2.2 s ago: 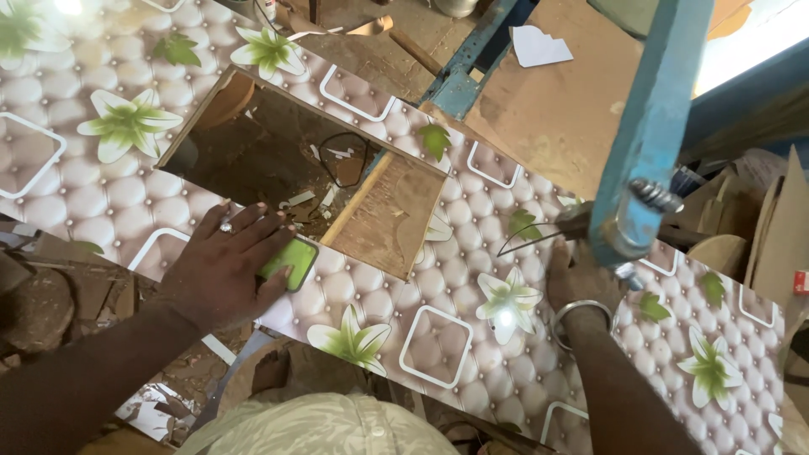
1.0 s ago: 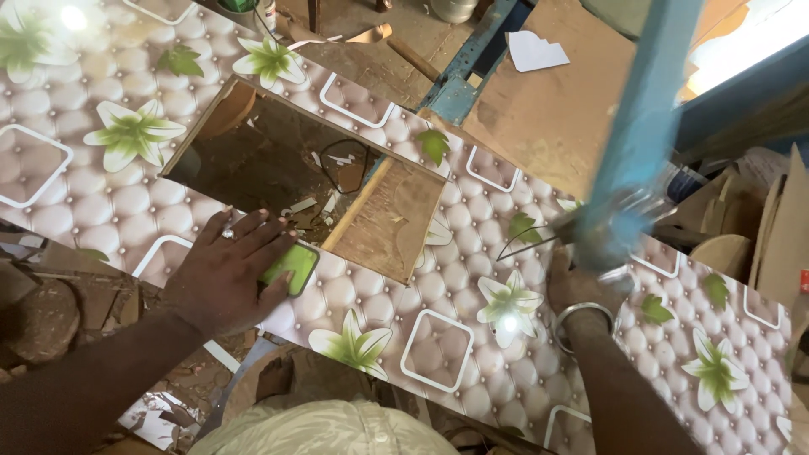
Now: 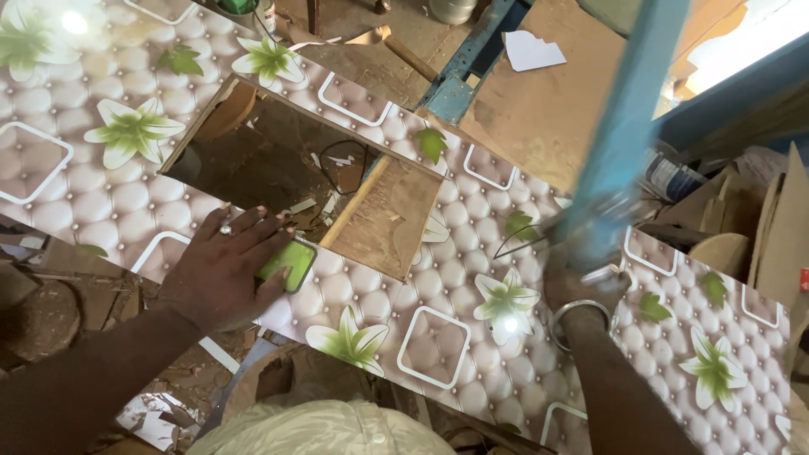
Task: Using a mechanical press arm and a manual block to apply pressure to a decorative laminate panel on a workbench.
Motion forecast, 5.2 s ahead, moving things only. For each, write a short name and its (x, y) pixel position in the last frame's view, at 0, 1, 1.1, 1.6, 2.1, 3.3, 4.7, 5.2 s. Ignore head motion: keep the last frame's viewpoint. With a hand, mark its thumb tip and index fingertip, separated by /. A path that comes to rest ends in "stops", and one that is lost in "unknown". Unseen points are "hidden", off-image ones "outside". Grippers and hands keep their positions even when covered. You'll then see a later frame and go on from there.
floral laminate panel with rectangular cutout: (437, 230) (434, 232) (434, 231) (430, 227) (431, 227) (433, 221) (446, 252) (447, 246)
left hand: (282, 274)/(287, 230) (280, 272)/(283, 229) (279, 271)/(284, 228) (276, 267)/(281, 226) (275, 267)/(280, 225) (288, 270)/(288, 220) (315, 325)/(307, 267) (317, 319)/(308, 265)
right hand: (557, 247)/(587, 247) (541, 257)/(570, 235) (541, 258)/(567, 239) (538, 250)/(572, 232) (540, 250)/(572, 232) (553, 244)/(566, 271) (568, 275)/(577, 259) (566, 265)/(576, 253)

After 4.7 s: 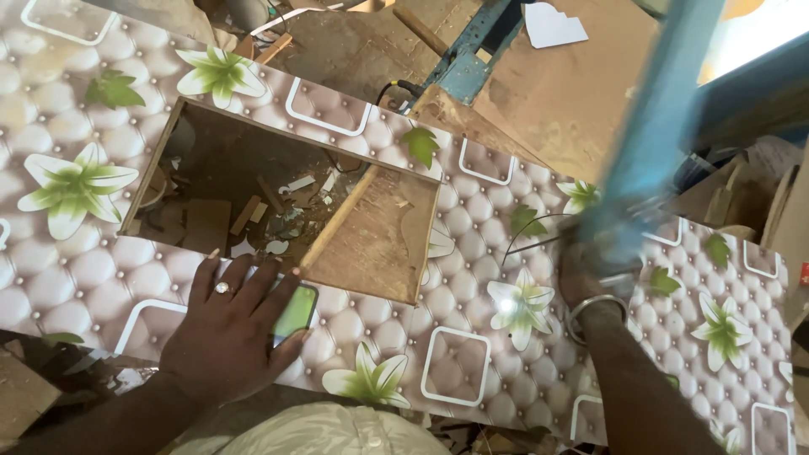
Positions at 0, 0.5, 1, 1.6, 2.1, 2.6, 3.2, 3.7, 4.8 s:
floral laminate panel with rectangular cutout: (441, 244) (443, 239) (446, 238) (444, 239) (446, 239) (448, 233) (449, 231) (447, 229) (424, 232)
left hand: (301, 335)/(291, 272) (303, 329)/(291, 270) (305, 327)/(292, 267) (303, 328)/(292, 268) (305, 325)/(294, 266) (306, 320)/(296, 260) (306, 315)/(297, 256) (301, 312)/(293, 254) (282, 306)/(279, 249)
right hand: (567, 262)/(576, 245) (566, 253)/(577, 240) (574, 251)/(582, 247) (572, 241)/(587, 252) (569, 249)/(580, 243) (576, 248)/(584, 250) (572, 249)/(578, 245) (576, 252)/(582, 246) (554, 259)/(562, 252)

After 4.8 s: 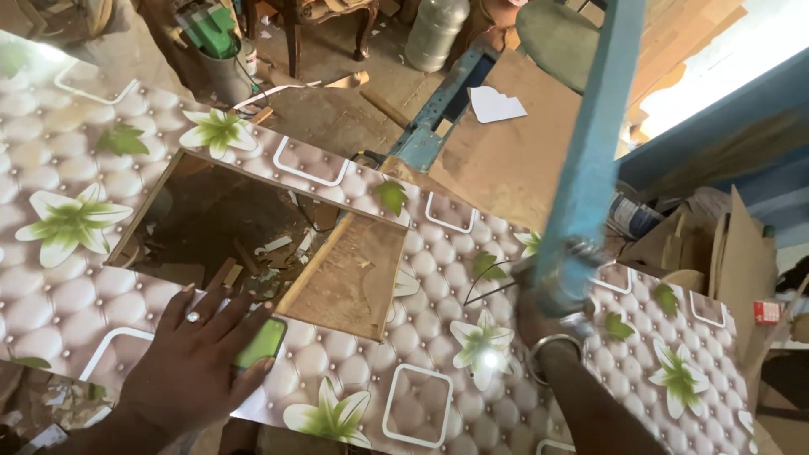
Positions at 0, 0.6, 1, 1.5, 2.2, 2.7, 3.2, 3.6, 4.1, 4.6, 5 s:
right hand: (532, 305)/(539, 298) (521, 311)/(526, 302) (518, 306)/(521, 297) (524, 310)/(525, 299) (517, 324)/(532, 321) (521, 323)/(550, 356) (522, 321)/(554, 345) (522, 321)/(547, 335) (523, 321)/(548, 340) (523, 319)/(551, 357) (524, 318)/(546, 319)

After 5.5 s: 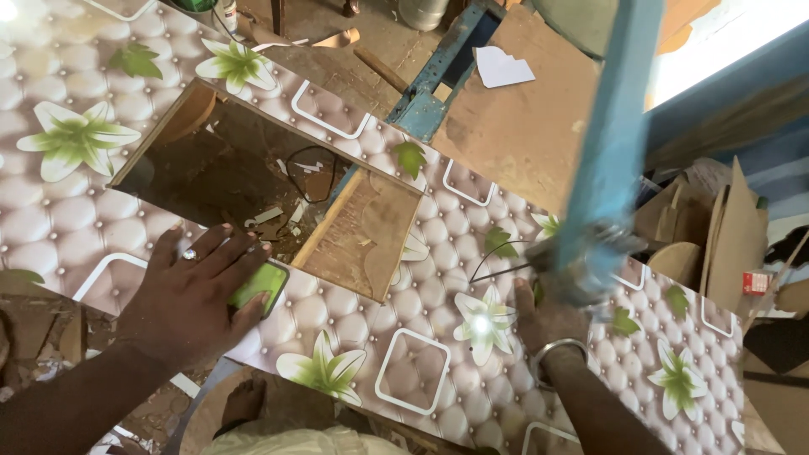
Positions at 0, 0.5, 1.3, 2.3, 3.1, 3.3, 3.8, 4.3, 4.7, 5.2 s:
left hand: (260, 299)/(262, 243) (258, 299)/(261, 242) (261, 298)/(263, 240) (260, 296)/(263, 243) (261, 293)/(265, 236) (263, 289)/(265, 234) (263, 286)/(267, 230) (263, 283)/(266, 230) stops

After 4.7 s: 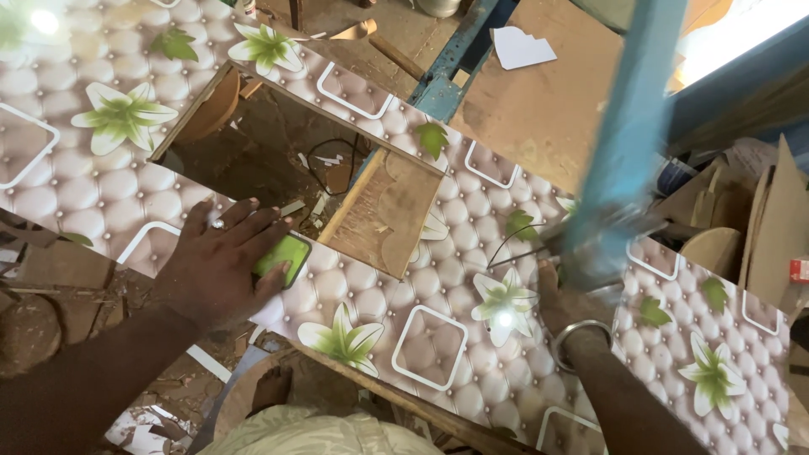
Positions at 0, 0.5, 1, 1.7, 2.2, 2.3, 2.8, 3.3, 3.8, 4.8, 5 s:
left hand: (282, 270)/(286, 218) (280, 267)/(281, 216) (278, 266)/(280, 217) (277, 263)/(280, 216) (277, 263)/(280, 214) (277, 262)/(280, 214) (275, 259)/(279, 210) (275, 258)/(279, 209) (272, 248)/(278, 200) stops
right hand: (544, 266)/(565, 286) (543, 268)/(564, 275) (541, 269)/(562, 287) (541, 268)/(560, 284) (542, 268)/(558, 293) (541, 268)/(557, 297) (541, 269)/(558, 290) (539, 267)/(558, 295) (536, 267)/(561, 274) (538, 273)/(552, 272) (539, 284)/(547, 269)

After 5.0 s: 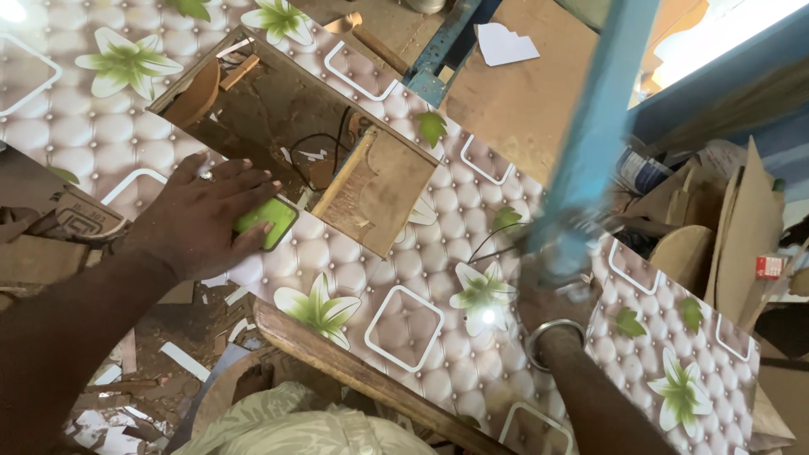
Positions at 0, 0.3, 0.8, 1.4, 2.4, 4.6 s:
floral laminate panel with rectangular cutout: (423, 212) (424, 212) (423, 210) (422, 210) (424, 207) (407, 174)
left hand: (263, 230)/(271, 182) (265, 228)/(271, 180) (264, 226)/(270, 177) (262, 223)/(270, 175) (266, 212)/(275, 167) (397, 233)/(395, 188)
right hand: (527, 278)/(535, 264) (531, 289)/(539, 274) (533, 281)/(539, 267) (522, 278)/(536, 259) (519, 285)/(529, 255) (662, 452)/outside

